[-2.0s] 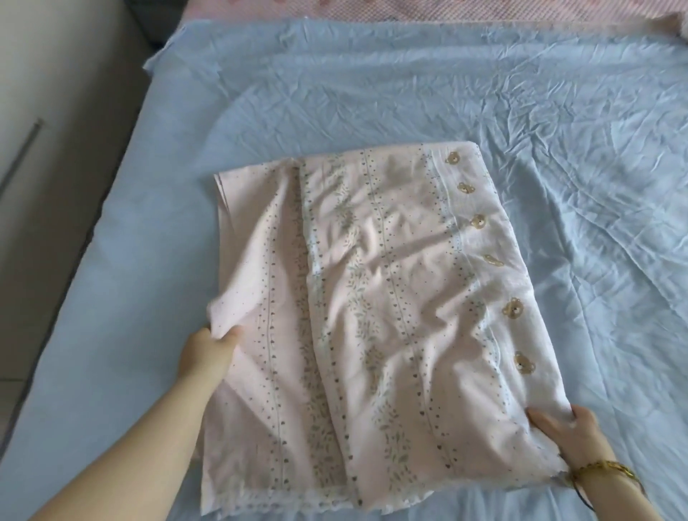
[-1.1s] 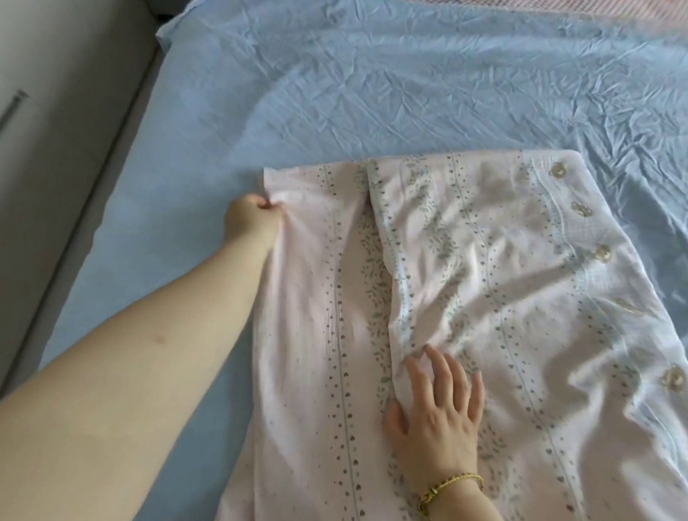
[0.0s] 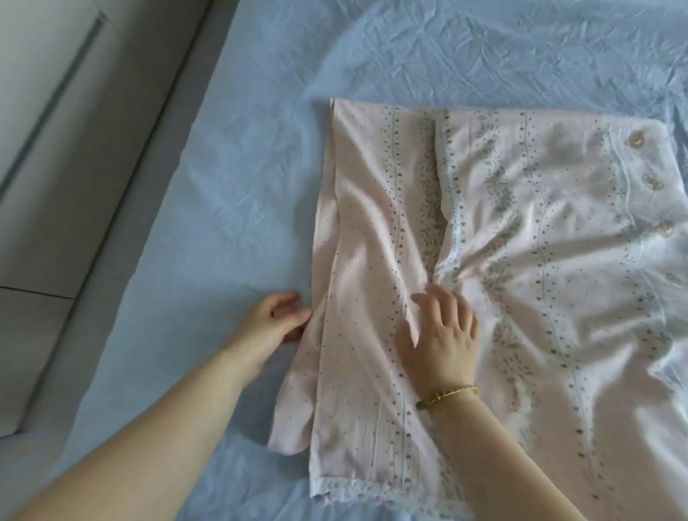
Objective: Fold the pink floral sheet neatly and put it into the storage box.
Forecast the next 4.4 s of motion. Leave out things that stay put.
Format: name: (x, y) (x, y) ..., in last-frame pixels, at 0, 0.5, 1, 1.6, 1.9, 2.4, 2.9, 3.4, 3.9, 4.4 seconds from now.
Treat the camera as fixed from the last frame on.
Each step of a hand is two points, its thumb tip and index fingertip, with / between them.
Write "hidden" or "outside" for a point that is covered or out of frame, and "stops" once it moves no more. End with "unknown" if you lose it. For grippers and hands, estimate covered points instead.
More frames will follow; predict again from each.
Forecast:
pink floral sheet: (495, 312) (507, 331) (519, 336) (530, 340) (544, 330) (533, 325) outside outside (551, 342) (521, 287)
left hand: (313, 309)/(304, 290) (284, 421)/(275, 442) (261, 404)/(259, 415) (395, 226)/(382, 203) (485, 184)/(485, 132) (447, 261)/(398, 228) outside/(669, 447) outside (431, 356)/(408, 348) (446, 229)/(417, 243)
right hand: (402, 309)/(411, 288) (376, 431)/(389, 446) outside/(289, 478) (487, 424)/(483, 364) (512, 430)/(497, 372) (639, 519)/outside outside outside outside (640, 251)/(658, 260)

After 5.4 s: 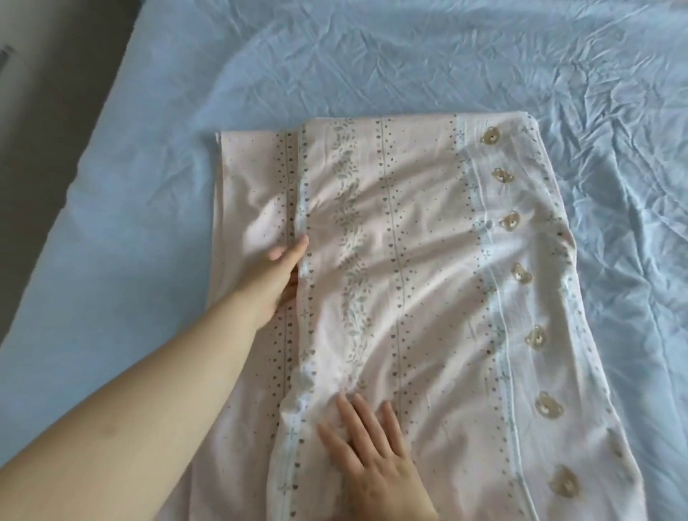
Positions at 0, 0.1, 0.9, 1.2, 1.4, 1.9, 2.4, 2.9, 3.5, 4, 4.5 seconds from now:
pink floral sheet: (409, 317) (410, 327) (413, 329) (410, 335) (438, 335) (439, 321) (446, 302) (445, 317) (453, 341) (454, 346) (462, 350)
left hand: (311, 230)/(311, 241) (330, 303)/(322, 291) (219, 363)/(179, 347) (261, 369)/(250, 371) (362, 416)/(373, 422) (271, 299)/(276, 289) (385, 176)/(390, 141) (345, 272)/(331, 232) outside outside/(380, 518) outside
right hand: (339, 443)/(323, 412) (329, 487)/(308, 455) (325, 394)/(342, 372) (311, 406)/(329, 365) (388, 324)/(384, 314) (352, 351)/(358, 354) (359, 335)/(371, 343) (357, 331)/(360, 337) (380, 421)/(340, 382) outside/(414, 493) outside/(535, 485)

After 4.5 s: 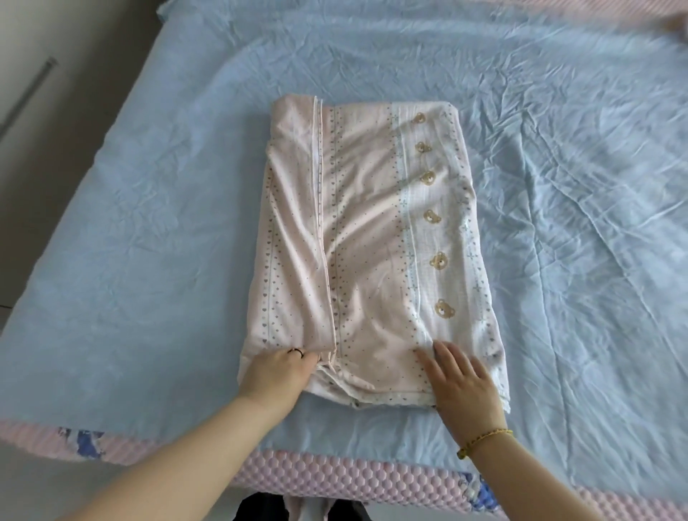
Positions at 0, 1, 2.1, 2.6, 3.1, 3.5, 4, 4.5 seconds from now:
pink floral sheet: (371, 252) (368, 257) (355, 253) (360, 245) (368, 241) (448, 296) outside hidden
left hand: (267, 434)/(293, 397) (274, 207)/(284, 212) (303, 156)/(291, 144) (272, 196)/(267, 204) (279, 181)/(273, 171) (381, 215)/(371, 189) outside unknown
right hand: (450, 422)/(427, 357) (444, 232)/(445, 220) (395, 196)/(416, 176) (451, 218)/(468, 224) (459, 214)/(462, 230) (627, 300)/(615, 288) unknown

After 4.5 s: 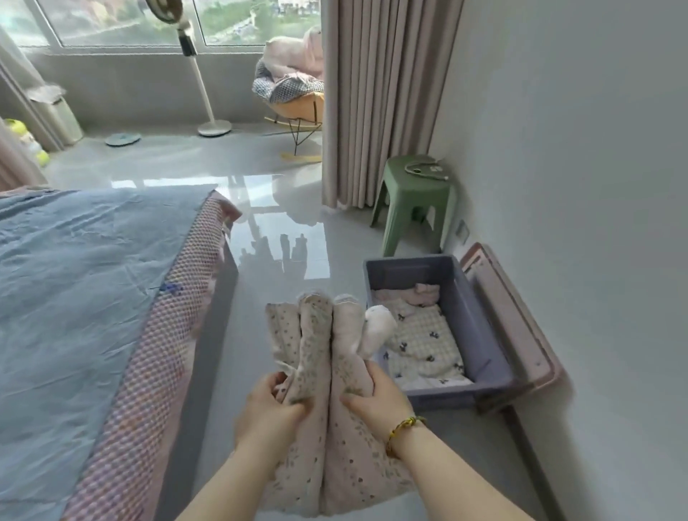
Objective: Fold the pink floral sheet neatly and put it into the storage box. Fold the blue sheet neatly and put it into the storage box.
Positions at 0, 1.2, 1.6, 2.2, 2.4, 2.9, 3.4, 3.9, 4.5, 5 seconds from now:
pink floral sheet: (328, 408) (420, 324) (415, 338) (409, 315) (411, 316) (405, 330) (405, 330) (405, 330) hidden hidden
left hand: (315, 395)/(303, 379) (403, 277)/(402, 274) (413, 286)/(414, 284) (388, 318)/(378, 317) (392, 317)/(377, 304) (392, 327)/(381, 304) (386, 312)/(382, 307) (363, 210)/(366, 209) (194, 205)/(201, 199) (95, 269)/(95, 259)
right hand: (339, 388)/(339, 363) (444, 349)/(449, 353) (423, 365)/(427, 378) (447, 295)/(446, 293) (439, 298)/(441, 282) (416, 316)/(430, 307) (429, 311)/(433, 302) (427, 203)/(422, 204) (310, 174)/(308, 171) (185, 207)/(182, 206)

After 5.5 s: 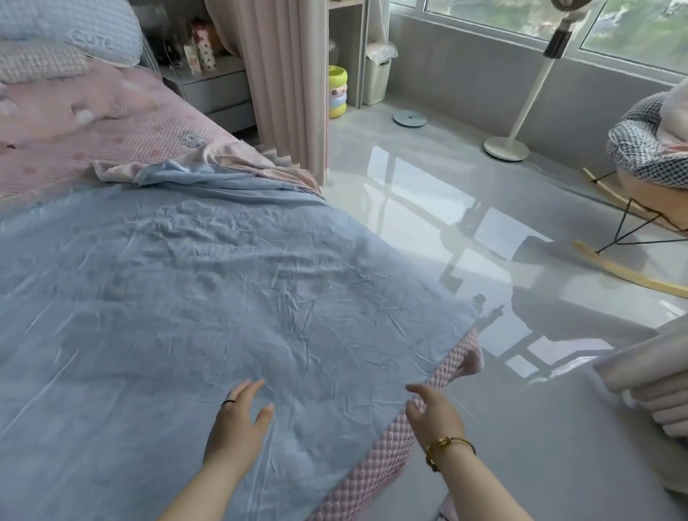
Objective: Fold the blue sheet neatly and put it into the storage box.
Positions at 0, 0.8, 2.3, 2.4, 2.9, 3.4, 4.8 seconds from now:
blue sheet: (183, 333) (183, 333) (183, 333) (183, 333) (183, 333) (183, 333) (176, 422)
peach woven blanket: (242, 159) (242, 159) (242, 159) (248, 163) (257, 136) (206, 163) (206, 163)
left hand: (265, 402)/(259, 376) (349, 277)/(331, 295) (273, 204)/(262, 227) (272, 205)/(260, 228) (271, 195)/(262, 222) (271, 200)/(268, 226) (302, 235)/(295, 250)
right hand: (408, 397)/(403, 379) (367, 249)/(354, 234) (274, 167)/(278, 168) (264, 165)/(271, 171) (265, 120)/(270, 129) (265, 142)/(267, 144) (333, 237)/(328, 246)

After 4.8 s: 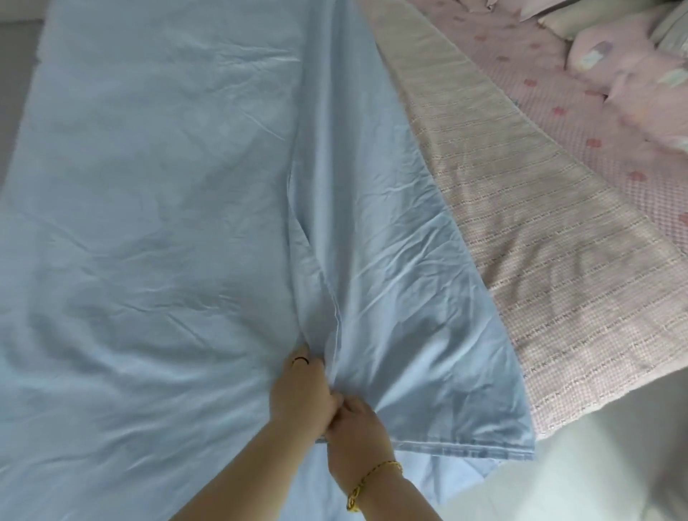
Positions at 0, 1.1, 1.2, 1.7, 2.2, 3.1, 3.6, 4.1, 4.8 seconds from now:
blue sheet: (258, 236) (279, 241) (266, 239) (270, 263) (276, 272) (276, 268) (294, 261) (277, 237) (269, 272)
left hand: (333, 379)/(316, 360) (6, 488)/(27, 467) outside outside outside outside outside outside/(26, 375) (64, 265)/(79, 270)
right hand: (316, 450)/(302, 430) outside/(146, 510) outside outside outside outside/(51, 467) outside/(67, 442) (66, 443)/(102, 417) (14, 491)/(15, 477)

